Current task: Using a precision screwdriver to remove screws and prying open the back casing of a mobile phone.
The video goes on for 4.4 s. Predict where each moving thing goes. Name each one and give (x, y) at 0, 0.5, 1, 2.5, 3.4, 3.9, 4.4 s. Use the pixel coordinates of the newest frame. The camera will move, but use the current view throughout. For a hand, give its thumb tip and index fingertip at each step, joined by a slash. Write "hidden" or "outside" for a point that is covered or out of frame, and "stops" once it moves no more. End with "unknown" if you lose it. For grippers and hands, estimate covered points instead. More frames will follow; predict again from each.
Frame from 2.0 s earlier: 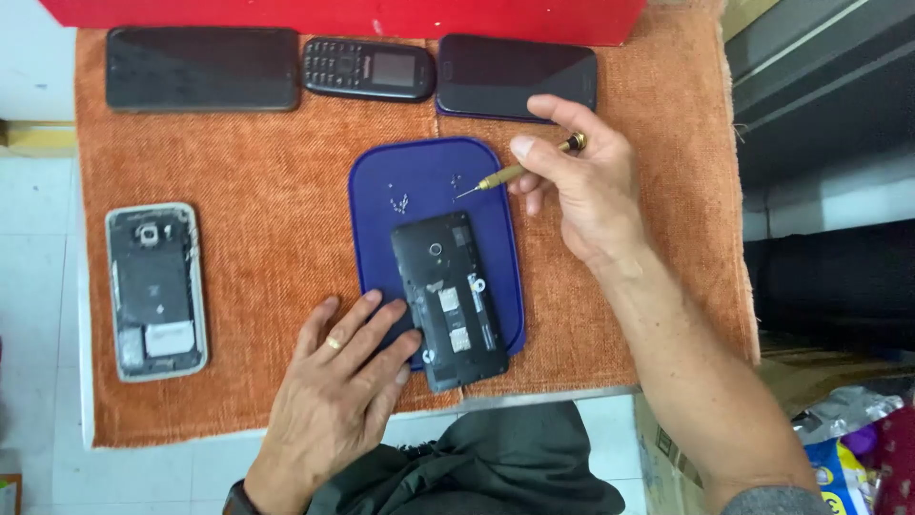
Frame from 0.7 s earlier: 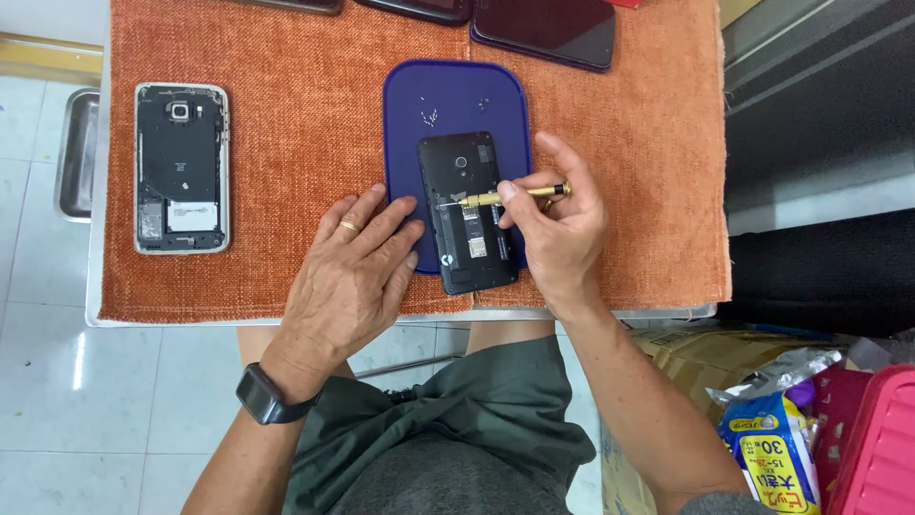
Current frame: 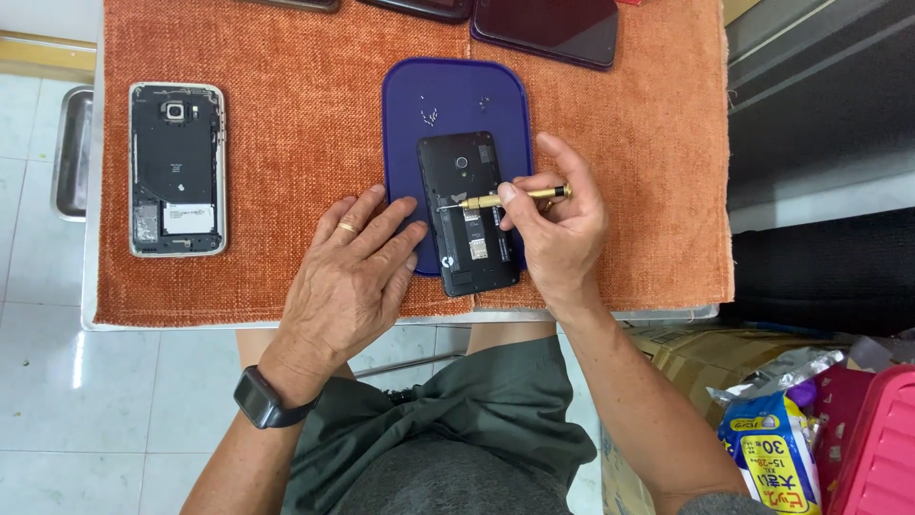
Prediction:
gold precision screwdriver: (503, 199) (503, 199) (503, 200) (432, 195) hidden hidden hidden
left hand: (414, 254)/(422, 226) (414, 253)/(421, 220) (414, 252)/(421, 219) (427, 282)/(443, 252) (458, 378)/(484, 351) unknown
right hand: (506, 189)/(539, 139) (505, 190)/(541, 138) (504, 192)/(541, 139) (432, 195)/(376, 160) (421, 184)/(404, 160) (439, 180)/(395, 164) (438, 178)/(411, 158)

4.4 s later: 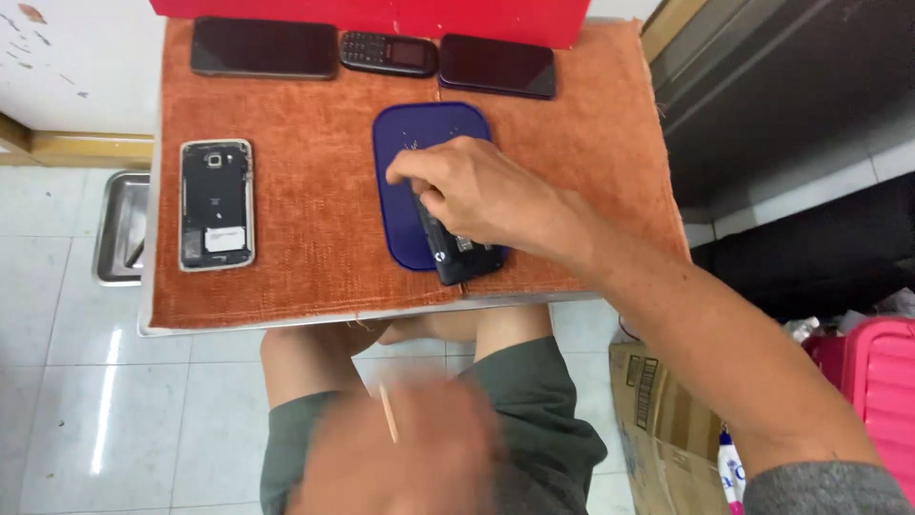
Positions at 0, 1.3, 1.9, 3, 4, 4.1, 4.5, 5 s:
left hand: (808, 256)/(814, 150) (493, 299)/(495, 270) (492, 294)/(495, 267) (491, 295)/(495, 268) (512, 317)/(500, 273) (512, 316)/(499, 274) (515, 322)/(501, 274) (504, 309)/(500, 273)
right hand: (428, 183)/(406, 169) (424, 182)/(394, 173) (424, 188)/(387, 176) (424, 182)/(390, 168) (425, 198)/(384, 187) (423, 188)/(391, 171) (428, 189)/(387, 180) (423, 182)/(398, 169)

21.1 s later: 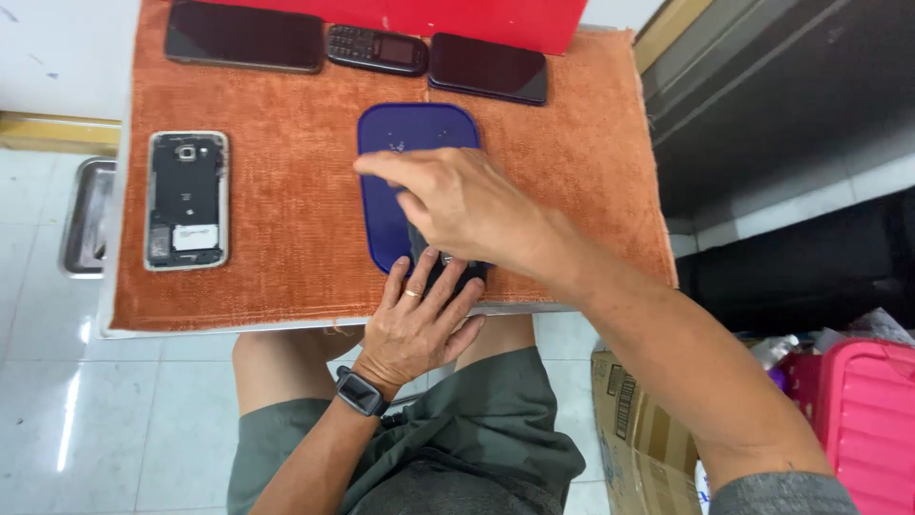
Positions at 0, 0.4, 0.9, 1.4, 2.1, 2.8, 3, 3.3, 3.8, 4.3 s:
left hand: (485, 318)/(481, 280) (485, 318)/(482, 281) (482, 318)/(479, 281) (450, 319)/(469, 284) (410, 266)/(374, 217) (439, 281)/(402, 201) (436, 283)/(400, 204) (436, 274)/(403, 210) (435, 282)/(400, 211) (439, 280)/(402, 204)
right hand: (403, 193)/(355, 162) (397, 189)/(375, 171) (399, 189)/(384, 171) (385, 193)/(350, 166) (407, 177)/(379, 157) (390, 186)/(381, 180) (397, 205)/(384, 218) (400, 187)/(345, 183) (393, 198)/(366, 191) (404, 187)/(375, 195)

